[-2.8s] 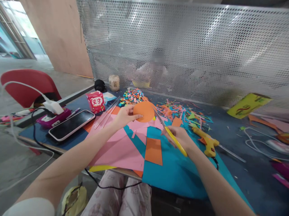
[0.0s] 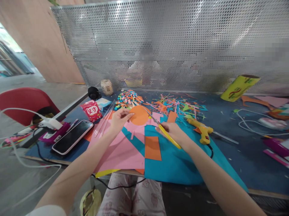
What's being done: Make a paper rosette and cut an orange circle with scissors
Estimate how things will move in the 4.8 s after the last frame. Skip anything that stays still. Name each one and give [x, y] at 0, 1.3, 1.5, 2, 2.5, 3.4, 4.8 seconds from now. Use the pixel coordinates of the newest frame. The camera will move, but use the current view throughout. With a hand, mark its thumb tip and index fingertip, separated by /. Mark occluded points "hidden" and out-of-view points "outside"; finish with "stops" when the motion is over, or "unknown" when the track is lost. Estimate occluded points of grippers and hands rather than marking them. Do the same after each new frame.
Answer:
left hand: [136, 114]/[131, 114] [132, 110]/[128, 111] [134, 112]/[130, 113] [130, 110]/[128, 110] [140, 123]/[136, 113] [138, 118]/[133, 114] [136, 115]/[130, 112]

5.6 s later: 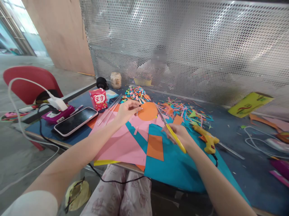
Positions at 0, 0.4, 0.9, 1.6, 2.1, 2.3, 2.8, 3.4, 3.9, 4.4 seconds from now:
orange paper circle: [148, 111] [143, 111] [145, 112] [143, 114] [143, 114] [143, 114] [145, 110] [146, 111] [146, 109] [145, 109]

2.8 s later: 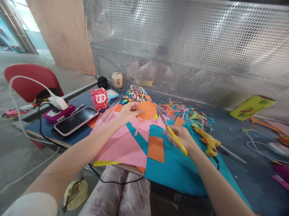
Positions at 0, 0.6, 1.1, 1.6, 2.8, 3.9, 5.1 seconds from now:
orange paper circle: [147, 110] [148, 112] [148, 110] [147, 110] [148, 112] [149, 114] [154, 125]
left hand: [147, 112]/[143, 107] [148, 114]/[144, 109] [147, 112]/[142, 107] [145, 109]/[140, 106] [148, 112]/[142, 108] [148, 113]/[142, 110] [152, 120]/[147, 119]
right hand: [162, 129]/[166, 137] [162, 128]/[167, 137] [161, 128]/[166, 136] [162, 128]/[166, 137] [162, 128]/[166, 136] [162, 128]/[165, 135] [161, 128]/[163, 126]

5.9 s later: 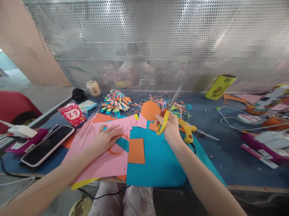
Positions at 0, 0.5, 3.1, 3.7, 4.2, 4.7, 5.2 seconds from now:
orange paper circle: [150, 111] [148, 111] [143, 119] [136, 122] [132, 128] [130, 127] [122, 121]
yellow-handled scissors: [168, 112] [167, 111] [158, 117] [150, 119] [147, 124] [148, 125] [147, 129]
thin curved orange paper trimming: [115, 153] [113, 140] hidden hidden hidden hidden hidden
left hand: [118, 135]/[123, 132] [118, 133]/[120, 132] [71, 131]/[53, 126] unknown
right hand: [154, 114]/[160, 113] [152, 115]/[158, 113] [144, 120]/[152, 119] [139, 123]/[144, 120] [136, 129]/[141, 126] [136, 130]/[141, 126] [137, 132]/[144, 131]

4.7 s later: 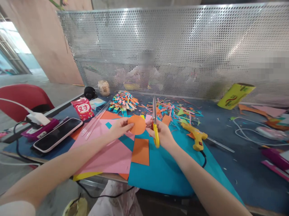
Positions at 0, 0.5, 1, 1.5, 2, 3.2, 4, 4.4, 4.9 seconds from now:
orange paper circle: [136, 125] [130, 118] [131, 114] [132, 117] stops
left hand: [137, 124]/[135, 124] [131, 119]/[130, 117] [128, 117]/[127, 114] [127, 116]/[126, 118] [127, 117]/[126, 120] [126, 115]/[124, 118] [125, 114]/[124, 115] stops
right hand: [143, 128]/[148, 125] [143, 131]/[151, 131] [144, 134]/[150, 135] [144, 132]/[148, 134] [142, 133]/[148, 137] [143, 134]/[151, 138] stops

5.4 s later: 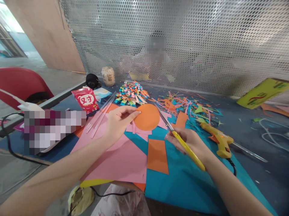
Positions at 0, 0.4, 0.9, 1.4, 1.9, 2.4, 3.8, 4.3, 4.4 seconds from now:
right hand: [162, 137]/[170, 141] [162, 136]/[174, 143] [162, 136]/[171, 141] [162, 138]/[169, 141] [162, 137]/[171, 143] [161, 137]/[170, 142] [159, 138]/[175, 144] stops

